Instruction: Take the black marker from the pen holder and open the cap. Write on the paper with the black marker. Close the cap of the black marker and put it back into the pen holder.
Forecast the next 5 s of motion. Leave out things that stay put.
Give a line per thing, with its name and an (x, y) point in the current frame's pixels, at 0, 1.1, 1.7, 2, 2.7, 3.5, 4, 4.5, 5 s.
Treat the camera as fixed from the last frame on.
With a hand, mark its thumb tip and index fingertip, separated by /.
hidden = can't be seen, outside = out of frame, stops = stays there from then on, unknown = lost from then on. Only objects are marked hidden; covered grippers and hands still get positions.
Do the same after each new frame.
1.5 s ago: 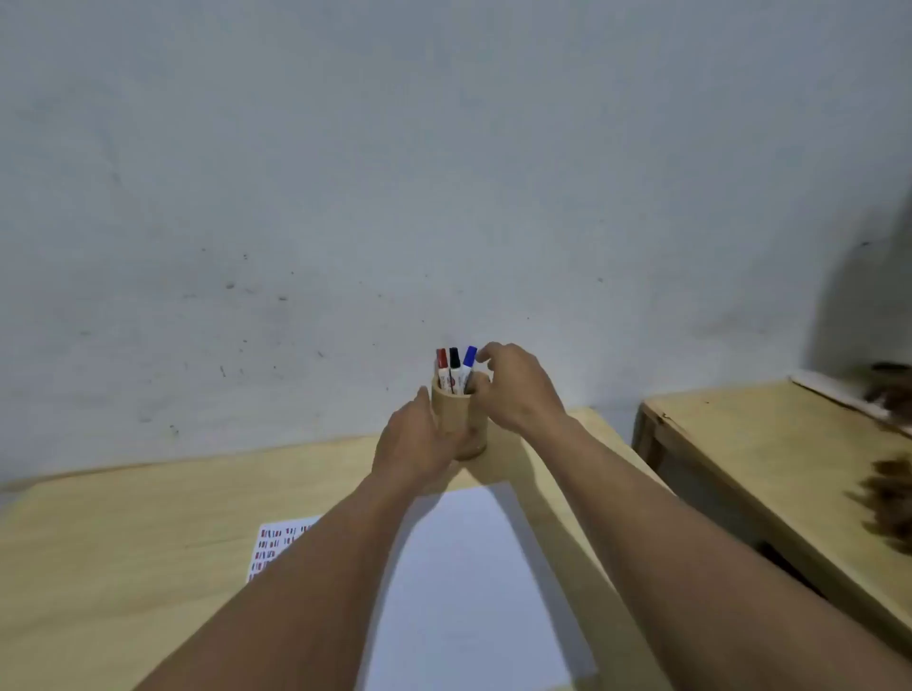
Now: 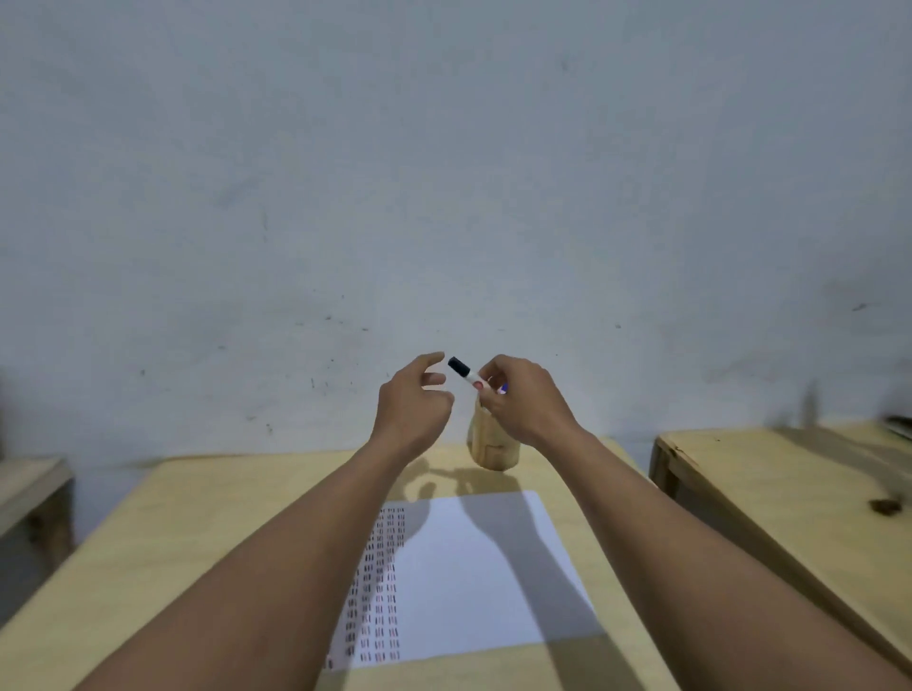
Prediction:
black marker: (480, 383) (458, 433) (442, 461) (440, 460) (438, 506) (443, 502) (437, 478) (430, 477) (440, 451)
black marker cap: (459, 366) (394, 425) (322, 509) (316, 512) (316, 513) (316, 513) (320, 506) (346, 490) (375, 458)
left hand: (444, 393)/(444, 355) (390, 421)/(392, 427) (308, 513)/(324, 511) (304, 509)/(308, 478) (311, 556)/(314, 519) (311, 555)/(312, 519) (318, 510)/(328, 482) (333, 478)/(343, 476) (365, 453)/(371, 450)
right hand: (483, 382)/(479, 380) (420, 417)/(415, 429) (407, 464)/(402, 477) (409, 467)/(403, 478) (410, 525)/(421, 545) (414, 518)/(422, 539) (414, 482)/(411, 497) (414, 474)/(404, 484) (420, 448)/(408, 455)

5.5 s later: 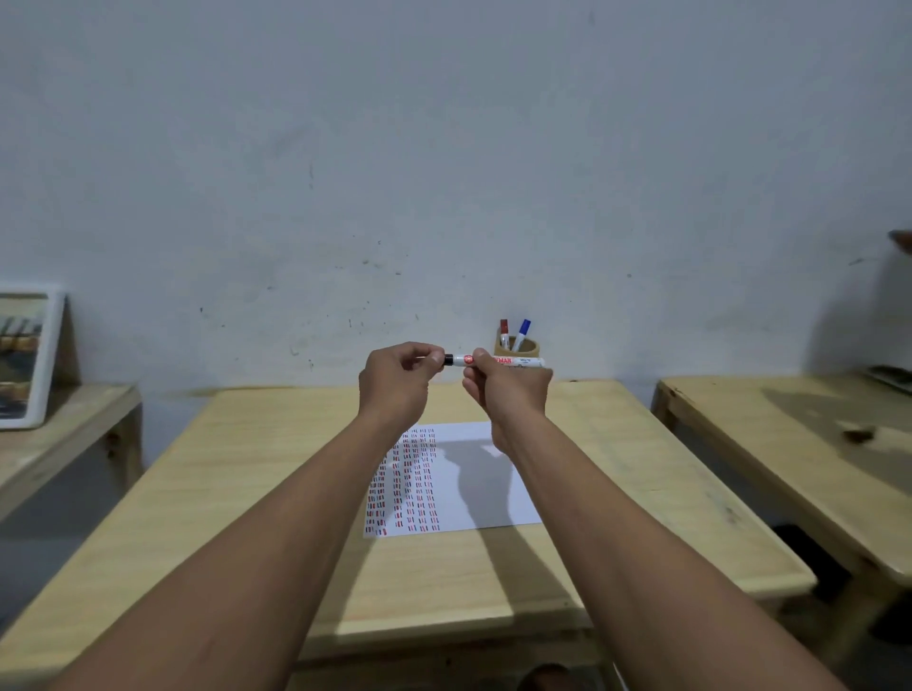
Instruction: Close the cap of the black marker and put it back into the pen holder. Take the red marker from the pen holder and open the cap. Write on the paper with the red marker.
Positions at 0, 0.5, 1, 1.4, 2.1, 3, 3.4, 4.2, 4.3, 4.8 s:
black marker: (493, 360) (513, 340) (541, 302) (526, 327) hidden hidden hidden (512, 347) stops
black marker cap: (447, 359) (494, 317) (546, 272) (532, 306) hidden hidden hidden (510, 339) stops
red marker: (504, 341) (504, 341) (504, 341) (504, 341) (504, 340) (511, 312) (496, 348) (486, 356) (481, 361) (467, 383)
red marker cap: (503, 326) (503, 326) (503, 326) (503, 326) (504, 327) (498, 291) (473, 338) (433, 358) (415, 361) (356, 433)
left hand: (438, 351)/(446, 352) (471, 308)/(480, 315) (514, 365)/(489, 342) (525, 377)/(507, 357) (506, 377)/(510, 360) (474, 341)/(465, 320) (475, 335)/(478, 332) (426, 347)/(431, 361) (410, 353)/(417, 366) (350, 439)/(355, 427)
right hand: (475, 353)/(508, 353) (510, 342)/(507, 347) (545, 293)/(541, 293) (526, 327)/(528, 335) (512, 338)/(514, 343) (508, 313)/(510, 310) (501, 351)/(489, 342) (455, 348)/(443, 359) (453, 355)/(442, 363) (439, 388)/(430, 401)

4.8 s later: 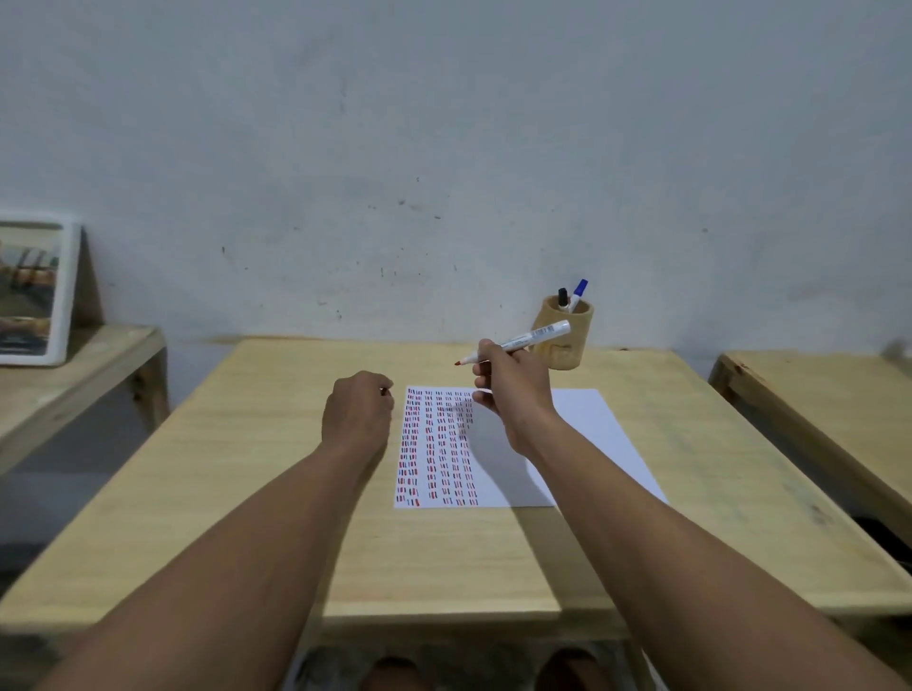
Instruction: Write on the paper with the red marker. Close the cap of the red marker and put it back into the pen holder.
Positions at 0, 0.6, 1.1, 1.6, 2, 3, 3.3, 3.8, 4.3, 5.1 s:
red marker: (514, 343) (515, 377) (514, 389) (516, 387) (521, 373) (535, 328) (546, 326) (550, 319) (592, 283) (567, 287)
red marker cap: (386, 390) (388, 398) (388, 398) (388, 398) (387, 393) (467, 331) (488, 326) (514, 303) (595, 247) (577, 262)
left hand: (381, 397)/(386, 385) (382, 431)/(374, 405) (385, 430)/(381, 402) (385, 431)/(377, 404) (382, 395)/(386, 364) (457, 326)/(465, 329) (477, 322)/(486, 324) (504, 291)/(517, 295) (530, 283)/(528, 277) (572, 328)/(553, 311)
right hand: (483, 347)/(472, 360) (482, 390)/(487, 403) (485, 402)/(491, 422) (488, 403)/(495, 424) (488, 378)/(490, 382) (506, 324)/(507, 331) (516, 317)/(518, 327) (548, 323)/(538, 316) (588, 280)/(580, 291) (570, 280)/(566, 290)

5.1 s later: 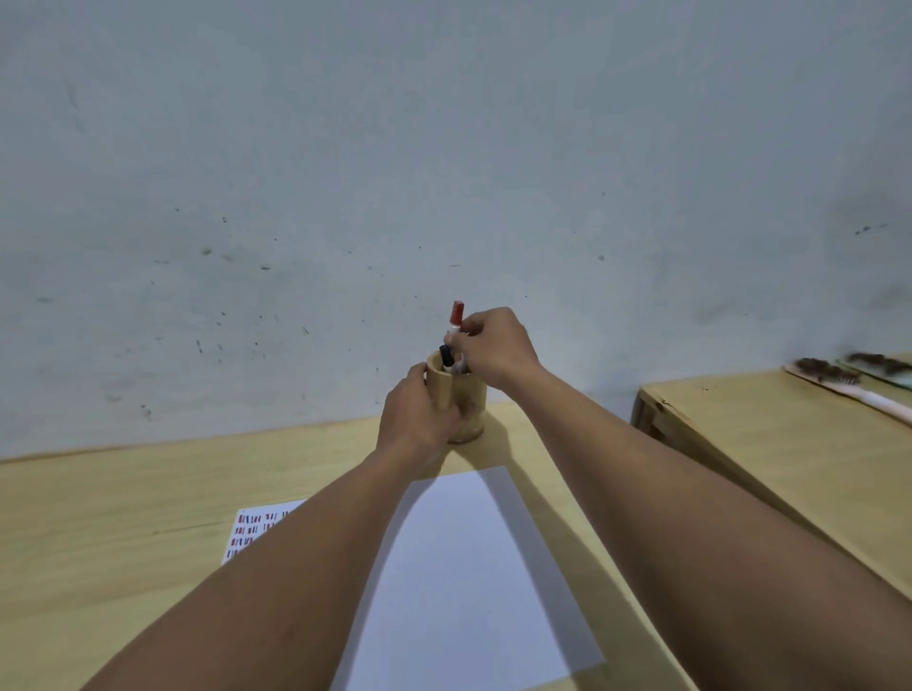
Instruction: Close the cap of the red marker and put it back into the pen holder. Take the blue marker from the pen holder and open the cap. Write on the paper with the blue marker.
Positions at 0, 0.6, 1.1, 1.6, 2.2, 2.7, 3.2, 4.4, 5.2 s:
red marker cap: (457, 312) (469, 339) stops
blue marker: hidden (472, 353) (472, 348) (462, 323) (423, 371) (421, 392) (376, 432) (386, 509) (394, 501)
blue marker cap: hidden (477, 337) (482, 313) (462, 261) (374, 355) (334, 370) (221, 459) (184, 564) (184, 564)
left hand: (464, 394)/(440, 373) (469, 401)/(437, 368) (469, 401)/(436, 365) (370, 380)/(375, 317) (349, 348)/(365, 342) (307, 367)/(321, 361) (206, 441)/(216, 448) (170, 621)/(187, 557) (165, 618)/(173, 562)
right hand: (453, 334)/(450, 347) (476, 361)/(478, 365) (475, 335)/(476, 341) (460, 278)/(463, 269) (391, 366)/(396, 337) (357, 354)/(344, 387) (314, 419)/(309, 439) (348, 538)/(360, 564) (350, 527)/(357, 553)

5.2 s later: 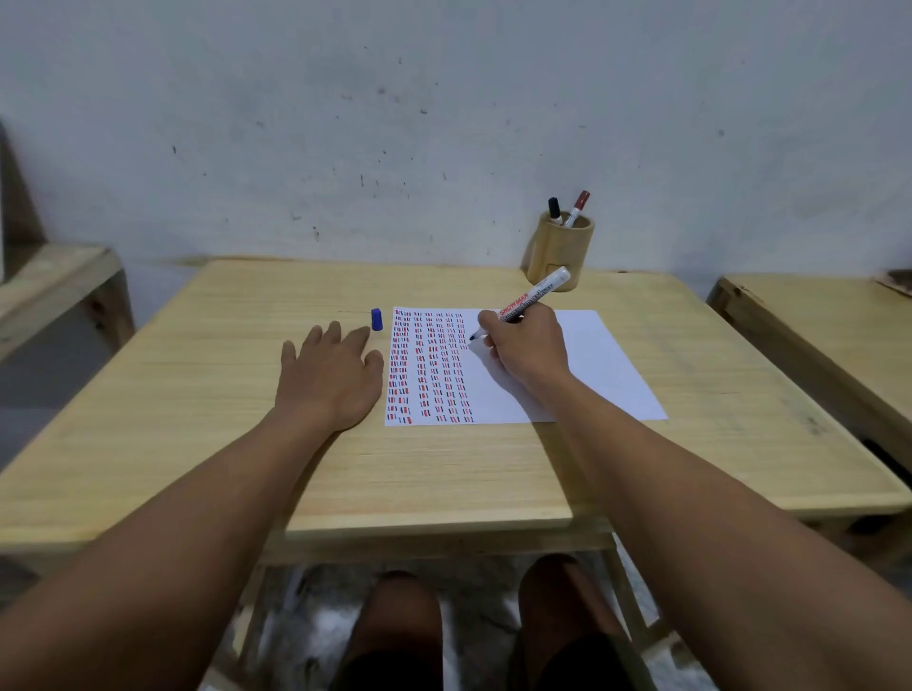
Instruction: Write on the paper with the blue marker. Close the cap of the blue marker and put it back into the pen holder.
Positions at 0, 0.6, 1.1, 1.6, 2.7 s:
blue marker: (523, 302) (519, 282) (532, 257) (540, 252) (600, 196)
blue marker cap: (376, 319) (372, 307) (451, 254) (475, 247) (593, 143)
left hand: (369, 349)/(361, 326) (369, 311)/(374, 312) (440, 255)/(447, 250) (461, 247)/(472, 244) (522, 198)/(525, 204)
right hand: (488, 316)/(491, 335) (492, 286)/(486, 294) (506, 248)/(504, 257) (509, 240)/(505, 251) (593, 192)/(584, 200)

